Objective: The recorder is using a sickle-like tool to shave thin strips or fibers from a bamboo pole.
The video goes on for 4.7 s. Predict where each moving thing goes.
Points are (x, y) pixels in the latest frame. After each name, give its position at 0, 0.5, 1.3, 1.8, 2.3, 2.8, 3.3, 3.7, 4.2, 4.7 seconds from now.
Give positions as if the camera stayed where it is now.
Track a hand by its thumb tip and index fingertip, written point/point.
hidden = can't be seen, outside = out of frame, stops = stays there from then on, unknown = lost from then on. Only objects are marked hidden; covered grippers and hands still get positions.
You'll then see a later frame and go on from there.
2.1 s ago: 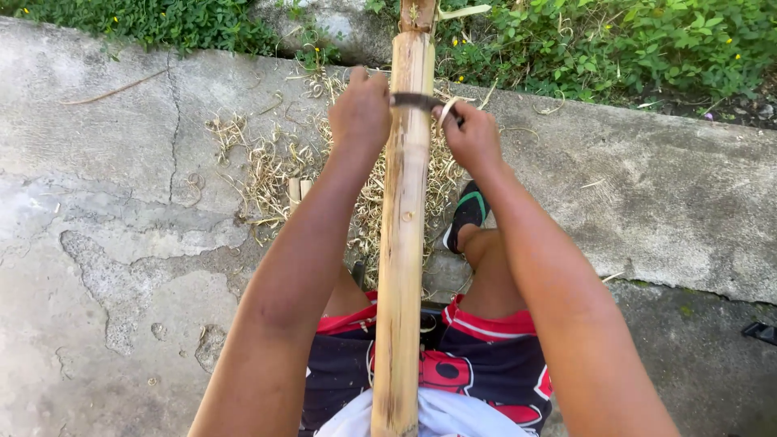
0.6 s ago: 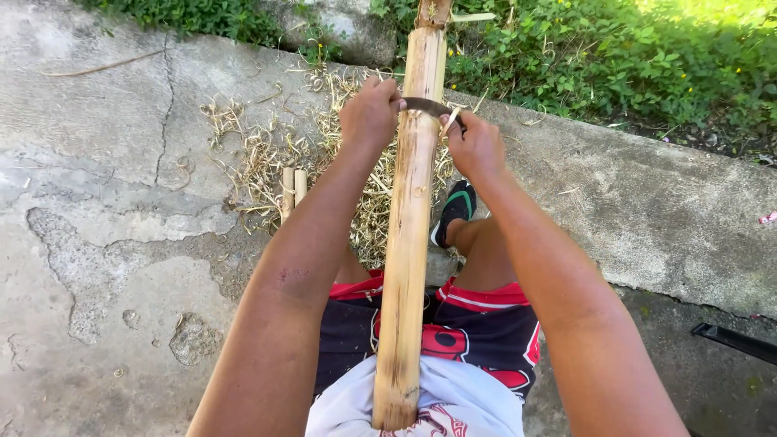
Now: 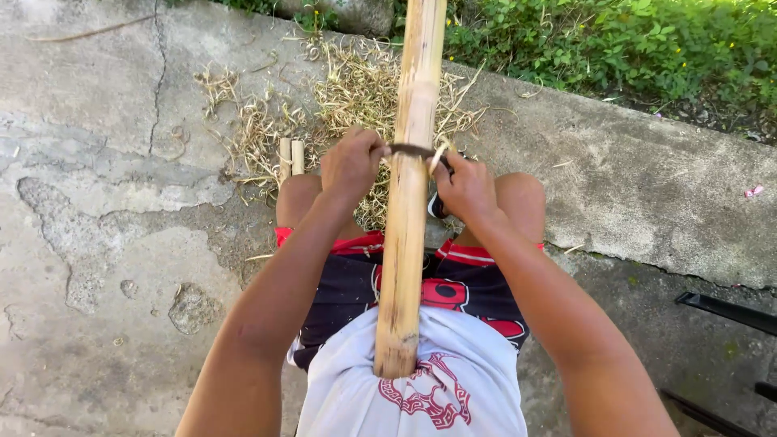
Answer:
curved sickle with dark handle: (431, 154) (543, 199) (515, 163) (485, 125) (432, 12) outside (435, 3) (434, 47) (437, 73) outside
left hand: (385, 149)/(379, 154) (391, 159)/(382, 150) (421, 88)/(383, 84) (421, 126)/(384, 104) (398, 18)/outside (394, 0)/outside (394, 24)/outside (392, 73)/(384, 26) (399, 94)/(388, 42) (388, 10)/outside
right hand: (433, 164)/(440, 167) (540, 204)/(519, 219) (521, 174)/(504, 194) (497, 136)/(488, 154) (441, 21)/(449, 42) outside/(451, 3) (439, 11)/(449, 30) (437, 52)/(449, 68) (439, 83)/(443, 97) outside/(451, 21)

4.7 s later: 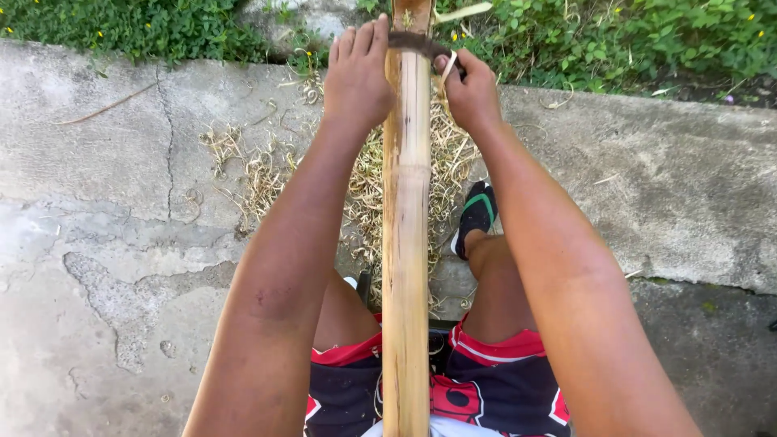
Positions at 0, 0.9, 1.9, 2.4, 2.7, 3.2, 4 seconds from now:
curved sickle with dark handle: (437, 51) (432, 155) (410, 32) (411, 70) (417, 129) (410, 183) (412, 61)
left hand: (371, 79)/(377, 13) (376, 185)/(378, 142) (373, 58)/(353, 23) (371, 95)/(353, 54) (372, 159)/(356, 117) (379, 230)/(344, 183) (367, 91)/(353, 51)
right hand: (438, 57)/(451, 76) (439, 166)/(443, 178) (423, 45)/(438, 59) (421, 78)/(432, 90) (425, 137)/(438, 143) (422, 187)/(432, 192) (416, 70)/(435, 84)

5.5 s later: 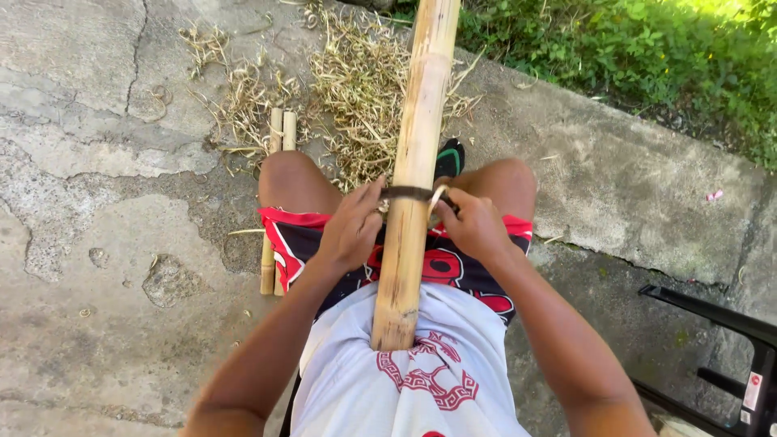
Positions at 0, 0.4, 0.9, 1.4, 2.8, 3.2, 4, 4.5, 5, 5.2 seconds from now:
curved sickle with dark handle: (430, 195) (453, 96) (446, 98) (431, 230) outside (429, 80) outside (432, 3) (434, 62) (430, 86)
left hand: (375, 210)/(378, 170) (410, 101)/(411, 77) (401, 120)/(406, 87) (386, 247)/(386, 209) outside (394, 98)/(377, 67) outside (393, 24)/outside (398, 83)/(394, 49) (394, 112)/(389, 74)
right hand: (438, 195)/(440, 192) (461, 105)/(471, 123) (454, 107)/(471, 120) (442, 234)/(452, 238) outside/(455, 6) (436, 88)/(445, 103) outside (436, 4)/(456, 26) (438, 68)/(454, 84) (437, 95)/(454, 111)

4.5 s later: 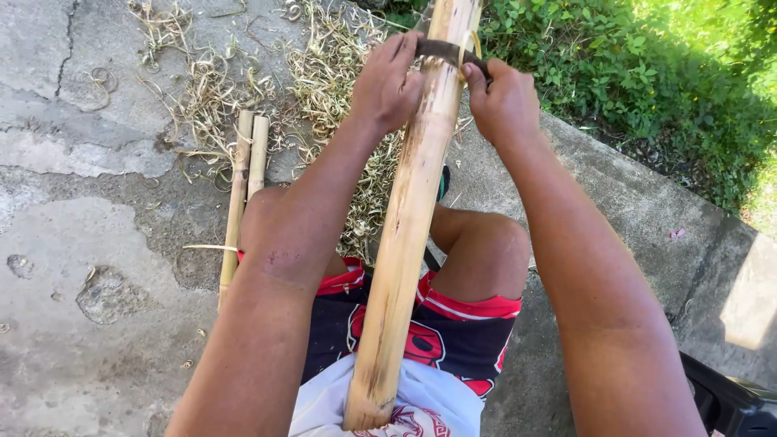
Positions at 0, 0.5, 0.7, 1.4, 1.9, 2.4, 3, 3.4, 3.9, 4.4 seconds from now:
curved sickle with dark handle: (460, 56) (456, 125) (451, 153) (479, 233) (528, 241) (519, 247) (484, 151) (496, 41) (495, 32) (483, 97)
left hand: (413, 71)/(411, 31) (413, 142)/(411, 102) (407, 177)/(404, 133) (394, 273)/(365, 229) (432, 241)/(424, 230) (440, 261)/(422, 240) (449, 184)/(429, 127) (457, 26)/outside (448, 34)/outside (436, 103)/(434, 50)
right hand: (466, 61)/(484, 84) (462, 135)/(475, 149) (457, 165)/(472, 180) (489, 254)/(478, 270) (534, 253)/(508, 264) (525, 258)/(499, 269) (489, 166)/(477, 185) (497, 55)/(489, 80) (495, 42)/(491, 73) (488, 106)/(485, 119)

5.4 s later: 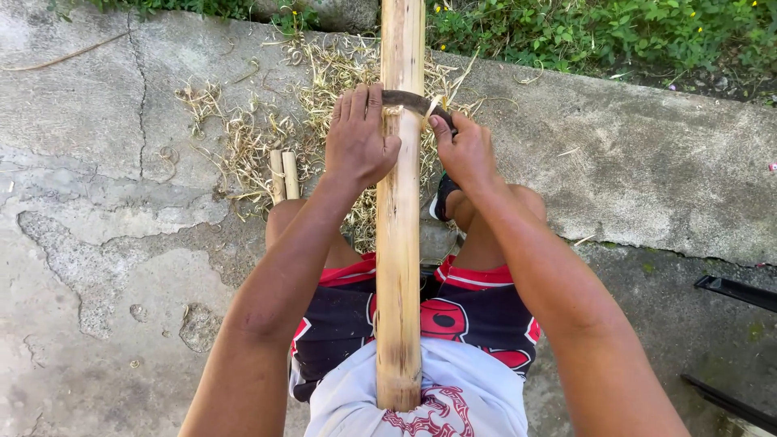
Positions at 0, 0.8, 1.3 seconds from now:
curved sickle with dark handle: (429, 107) (422, 232) (419, 57)
left hand: (388, 135)/(370, 84) (371, 241)/(365, 221) (373, 51)/(364, 59)
right hand: (433, 117)/(445, 130) (428, 237)/(431, 236) (424, 65)/(433, 84)

